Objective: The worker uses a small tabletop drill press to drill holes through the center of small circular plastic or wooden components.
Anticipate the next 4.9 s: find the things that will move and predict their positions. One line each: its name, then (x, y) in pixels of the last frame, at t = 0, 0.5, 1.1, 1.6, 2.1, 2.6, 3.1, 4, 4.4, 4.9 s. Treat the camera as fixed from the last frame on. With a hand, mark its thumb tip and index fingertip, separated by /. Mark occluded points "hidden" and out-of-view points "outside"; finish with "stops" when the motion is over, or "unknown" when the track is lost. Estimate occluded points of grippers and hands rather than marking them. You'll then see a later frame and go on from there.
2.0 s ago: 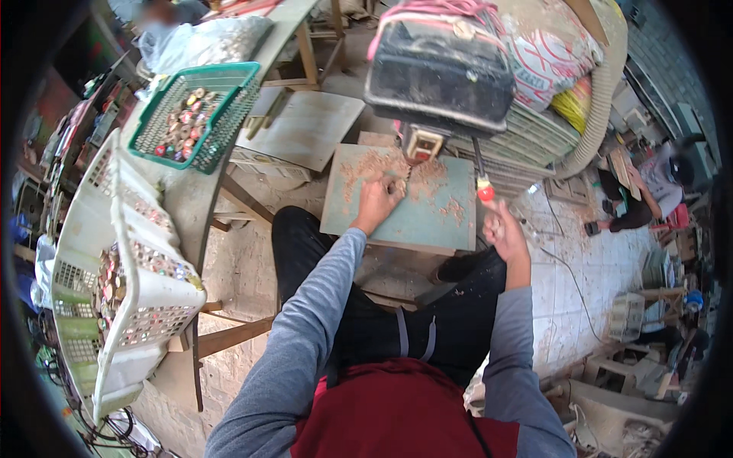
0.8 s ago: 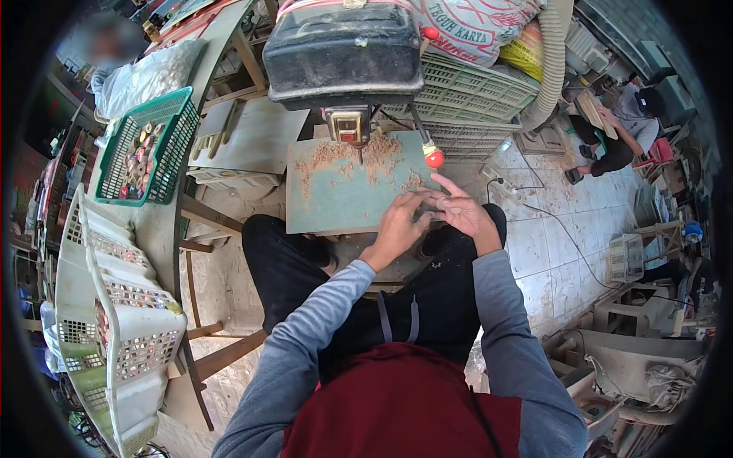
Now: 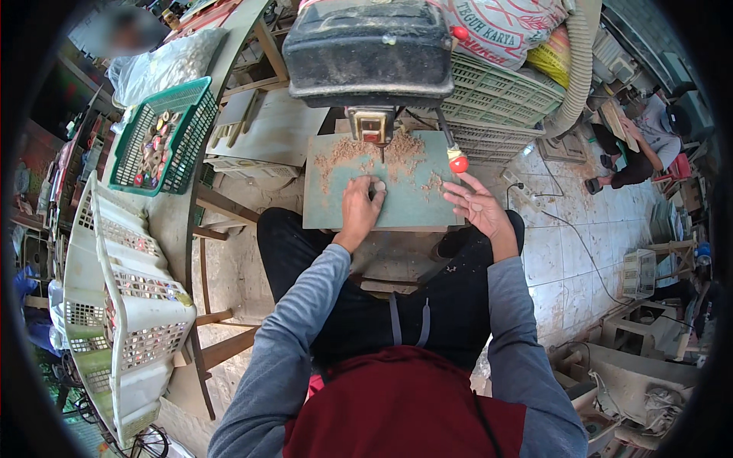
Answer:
drill press feed lever with red knob: (456, 158) (456, 158) (457, 158) (448, 139) (444, 131) (445, 123) (457, 116) (454, 158) stops
small wooden disc: (377, 187) (381, 183) (384, 167) (385, 166) (385, 166) (386, 166) (385, 167) (375, 169) (210, 87) hidden
left hand: (383, 194)/(378, 183) (384, 191)/(378, 178) (386, 175)/(381, 164) (387, 174)/(381, 161) (386, 175)/(381, 161) (387, 174)/(382, 161) (387, 173)/(379, 165) (381, 173)/(372, 166) (221, 78)/(238, 72) (411, 200)/(417, 199)
right hand: (467, 196)/(457, 173) (473, 193)/(467, 172) (480, 158)/(470, 153) (443, 147)/(452, 137) (441, 138)/(450, 128) (442, 129)/(451, 117) (446, 110)/(452, 110) (497, 171)/(475, 175) (492, 171)/(478, 178) (462, 196)/(455, 171)

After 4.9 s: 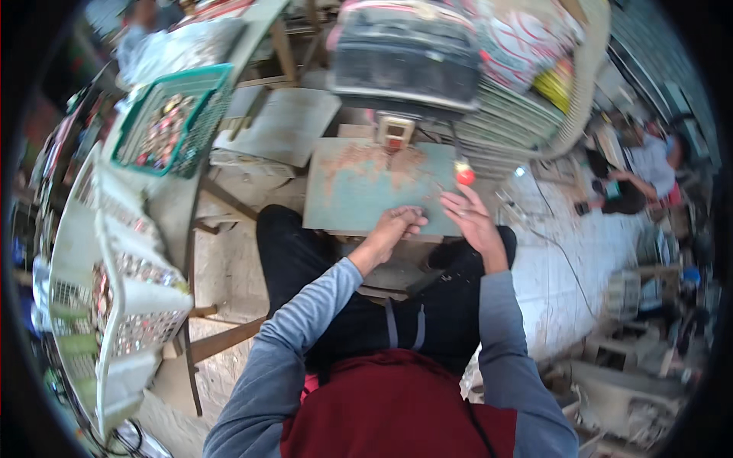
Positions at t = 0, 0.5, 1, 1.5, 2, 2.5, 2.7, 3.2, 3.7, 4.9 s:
drill press feed lever with red knob: (463, 169) (463, 169) (463, 169) (463, 169) (469, 173) (457, 151) (457, 147) (455, 138) (467, 141) (475, 174)
small wooden disc: hidden (444, 221) (388, 192) (388, 179) (392, 176) (394, 176) (394, 176) (393, 175) (389, 178) (229, 71)
left hand: (417, 210)/(422, 210) (445, 219)/(444, 214) (390, 202)/(386, 188) (389, 188)/(385, 177) (395, 184)/(387, 174) (395, 183)/(390, 172) (396, 183)/(390, 171) (395, 183)/(389, 172) (395, 183)/(388, 174) (238, 82)/(267, 73)
right hand: (465, 212)/(460, 187) (446, 233)/(443, 191) (481, 202)/(469, 185) (487, 200)/(475, 186) (485, 173)/(474, 169) (454, 161)/(460, 153) (453, 155)/(461, 145) (455, 141)/(462, 138) (463, 118)/(470, 121) (498, 189)/(485, 189)

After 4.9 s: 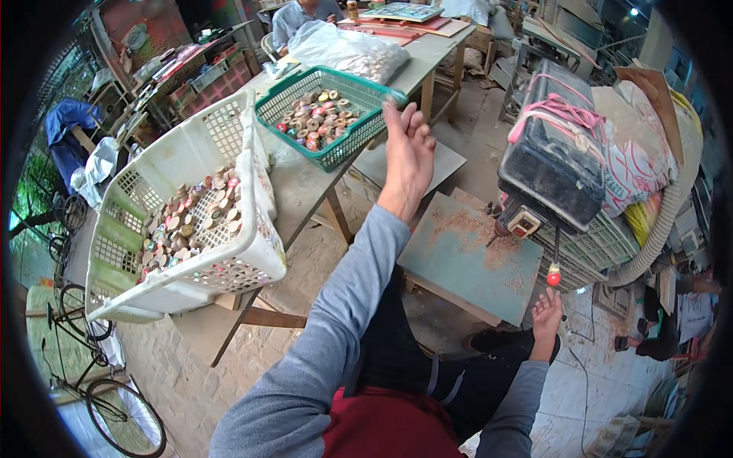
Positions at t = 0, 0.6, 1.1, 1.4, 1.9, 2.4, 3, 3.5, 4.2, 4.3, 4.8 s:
left hand: (397, 114)/(421, 117) (362, 240)/(373, 208) (197, 206)/(202, 208) (207, 257)/(214, 248) (186, 251)/(193, 245) (220, 180)/(224, 181) (223, 189)/(224, 195) (185, 198)/(187, 208) (351, 268)/(359, 264) (369, 284)/(378, 278) (474, 334)/(479, 324)
right hand: (558, 292)/(547, 288) (550, 293)/(542, 291) (537, 289)/(530, 293) (528, 294)/(522, 296) (522, 296)/(517, 298) (514, 295)/(512, 293) (512, 297)/(510, 295) (518, 290)/(516, 289) (538, 295)/(532, 290) (528, 299)/(520, 293) (480, 314)/(466, 304)

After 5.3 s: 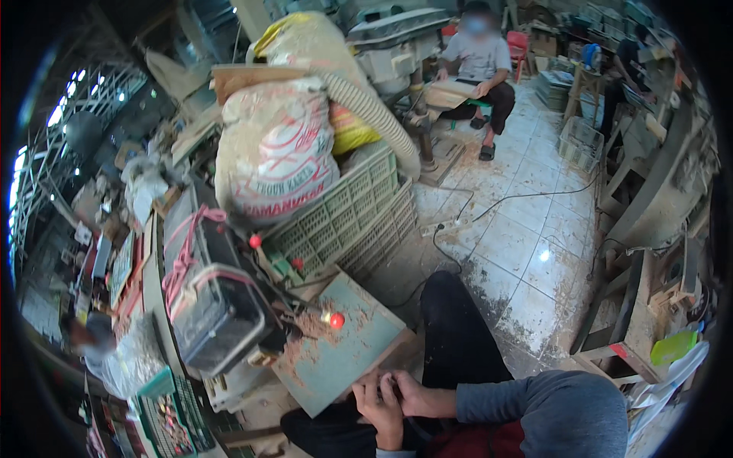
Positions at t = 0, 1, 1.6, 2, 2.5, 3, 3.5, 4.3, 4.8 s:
flat cartoon animal cutout: hidden (321, 392) (316, 383) (316, 384) (330, 379) (331, 382) (294, 397) (205, 438) hidden
left hand: (382, 376)/(373, 370) (328, 397)/(325, 390) (312, 393)/(318, 380) (318, 392)/(317, 379) (317, 392)/(332, 376) (317, 393)/(332, 379) (284, 407)/(294, 391) (214, 451)/(200, 431) outside/(142, 455)
right hand: (380, 372)/(376, 378) (404, 254)/(396, 260) (403, 258)/(398, 264) (404, 256)/(398, 262) (404, 258)/(398, 264) (405, 258)/(399, 264) (407, 255)/(401, 262) (409, 249)/(402, 257) (406, 248)/(401, 256)

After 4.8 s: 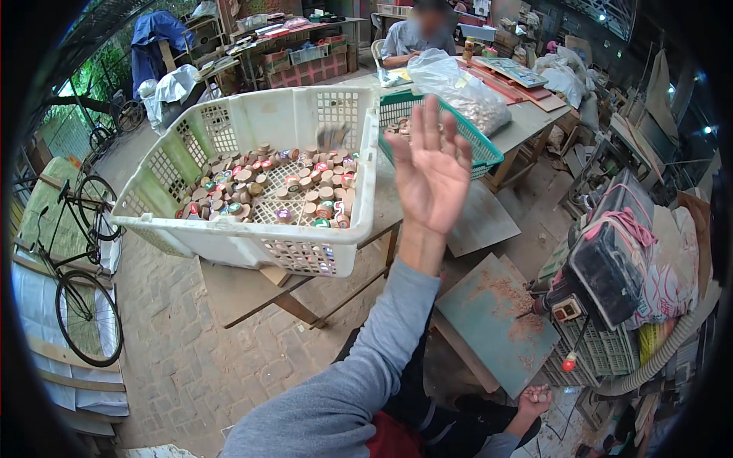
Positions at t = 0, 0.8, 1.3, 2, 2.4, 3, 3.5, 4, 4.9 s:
drill press feed lever with red knob: (570, 360) (570, 360) (570, 360) (570, 360) (570, 360) (570, 360) (570, 360) (570, 360) (565, 343)
handful of small wooden discs: (538, 396) (486, 395) (483, 393) (530, 404) (531, 401) (531, 401) (531, 403) hidden hidden
small wooden disc: hidden hidden (494, 379) (497, 326) (496, 324) (493, 315) (508, 318) stops
left hand: (384, 138)/(415, 103) (484, 394)/(498, 383) (486, 383)/(493, 376) (492, 333)/(498, 320) (493, 330)/(498, 319) (493, 319)/(495, 312) (503, 323)/(510, 313) stops
right hand: (552, 389)/(548, 385) (511, 378)/(490, 377) (512, 378)/(487, 377) (548, 388)/(538, 392) (549, 386)/(539, 391) (547, 386)/(539, 388) (547, 387)/(540, 388) (578, 371)/(564, 371) (554, 350)/(558, 346)

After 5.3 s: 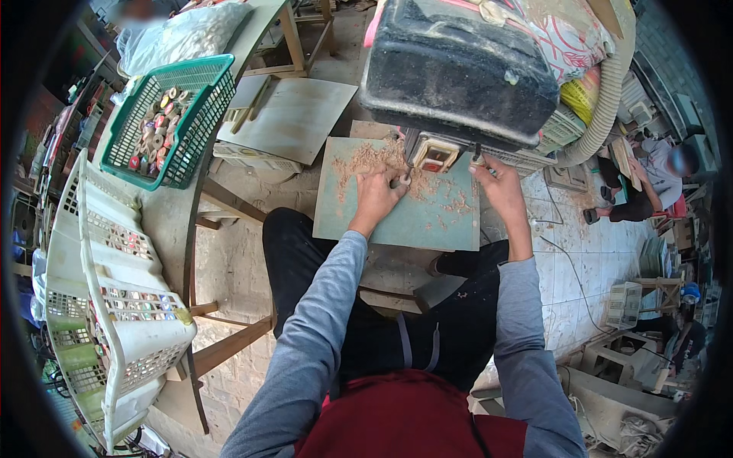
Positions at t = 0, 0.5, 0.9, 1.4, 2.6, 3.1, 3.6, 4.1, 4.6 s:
drill press feed lever with red knob: (478, 159) (478, 150) (497, 154) (501, 153) (496, 192) stops
handful of small wooden discs: hidden hidden hidden hidden (497, 241) (457, 254) (467, 247) (469, 246) (475, 244)
small wooden disc: hidden hidden hidden hidden hidden (440, 242) (401, 221) (404, 217) (403, 181)
left hand: (405, 190)/(404, 173) (405, 189)/(403, 173) (404, 190)/(402, 174) (404, 185)/(399, 174) (398, 197)/(405, 195) (436, 242)/(440, 224) (400, 220)/(398, 218) (404, 227)/(403, 210) (403, 190)/(398, 176)
right hand: (472, 168)/(480, 156) (474, 154)/(483, 149) (477, 142)/(482, 141) (474, 141)/(480, 139) (499, 221)/(492, 223) (450, 228)/(437, 239) (459, 225)/(441, 224) (463, 220)/(446, 223) (471, 218)/(452, 220)

